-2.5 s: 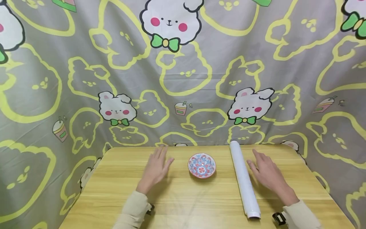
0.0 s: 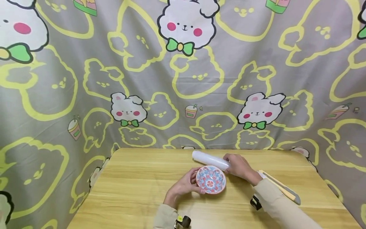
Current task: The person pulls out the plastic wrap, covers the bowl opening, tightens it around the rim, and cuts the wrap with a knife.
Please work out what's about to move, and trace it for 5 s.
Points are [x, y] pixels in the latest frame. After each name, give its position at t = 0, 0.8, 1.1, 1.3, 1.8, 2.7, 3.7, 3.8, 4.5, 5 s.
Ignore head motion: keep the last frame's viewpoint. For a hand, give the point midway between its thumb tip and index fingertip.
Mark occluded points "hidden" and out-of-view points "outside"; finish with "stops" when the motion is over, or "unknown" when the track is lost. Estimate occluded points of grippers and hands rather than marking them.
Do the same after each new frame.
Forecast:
white roll of plastic wrap: [224, 165] [217, 161] [216, 162] stops
left hand: [203, 181] [205, 178] [198, 166] [197, 163] [197, 161] [194, 158] [194, 153] stops
right hand: [226, 168] [216, 161] [226, 159] [229, 163] [230, 162] [232, 159] [230, 161] [230, 161] [232, 157] [231, 153]

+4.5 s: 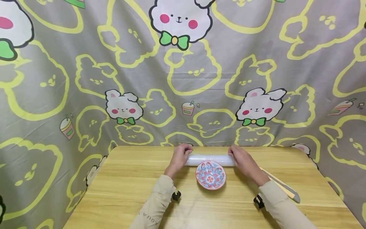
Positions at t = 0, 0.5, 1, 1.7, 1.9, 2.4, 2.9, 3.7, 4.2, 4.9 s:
white roll of plastic wrap: [210, 160] [211, 160] [211, 159] [213, 152] [213, 152] [213, 149] [213, 152] [212, 158] stops
left hand: [192, 151] [192, 149] [191, 144] [191, 133] [190, 128] [188, 117] [186, 108] [185, 106] [184, 117] [182, 145]
right hand: [230, 155] [229, 151] [229, 146] [230, 133] [230, 127] [232, 115] [232, 105] [234, 104] [238, 117] [242, 150]

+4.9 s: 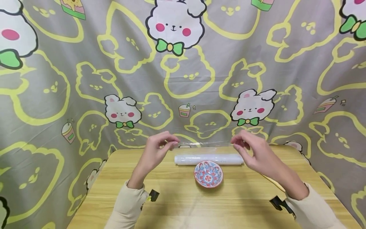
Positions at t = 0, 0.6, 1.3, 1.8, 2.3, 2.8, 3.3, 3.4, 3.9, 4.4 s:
left hand: [179, 144] [178, 174] [186, 211] [188, 221] [191, 221] [187, 216] [187, 204] [186, 198] [187, 182] [191, 175]
right hand: [235, 147] [241, 181] [240, 220] outside [236, 225] [242, 225] [238, 209] [237, 205] [236, 185] [230, 178]

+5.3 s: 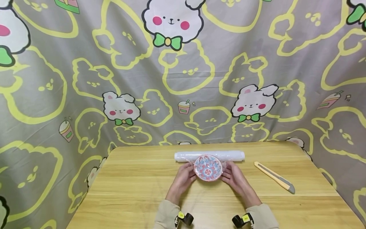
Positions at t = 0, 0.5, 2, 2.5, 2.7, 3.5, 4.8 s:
small blue and red patterned bowl: [208, 168] [208, 168] [201, 167] [200, 168] [200, 169] [198, 167] [195, 166]
white roll of plastic wrap: [209, 156] [209, 156] [215, 162] [218, 168] [219, 171] [218, 175] [220, 170]
left hand: [196, 165] [193, 167] [196, 173] [194, 173] [194, 171] [194, 169] [190, 169]
right hand: [224, 166] [231, 166] [227, 165] [226, 173] [225, 175] [220, 171] [219, 166]

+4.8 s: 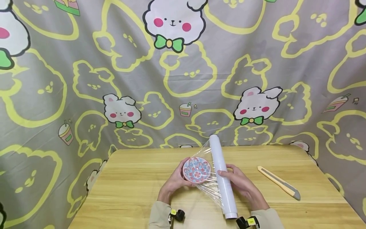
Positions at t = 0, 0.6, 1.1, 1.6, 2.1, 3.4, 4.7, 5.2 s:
white roll of plastic wrap: [222, 175] [224, 172] [227, 173] [230, 175] [231, 176] [234, 180] stops
right hand: [221, 170] [225, 163] [226, 164] [229, 167] [228, 163] [230, 170] [243, 168] [280, 176]

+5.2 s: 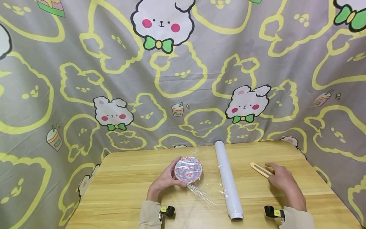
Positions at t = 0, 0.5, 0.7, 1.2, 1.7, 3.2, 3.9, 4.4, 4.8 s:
small blue and red patterned bowl: [188, 170] [189, 170] [189, 170] [189, 171] [188, 170] [196, 170] stops
yellow and gray utility knife: [270, 176] [271, 173] [270, 170] [260, 167] [254, 166] [247, 163] [225, 149] [222, 150] [221, 149]
left hand: [183, 172] [183, 172] [183, 172] [183, 172] [183, 171] [178, 161] [210, 143] [212, 148] [211, 147]
right hand: [271, 172] [269, 172] [269, 167] [259, 165] [253, 163] [243, 158] [222, 145] stops

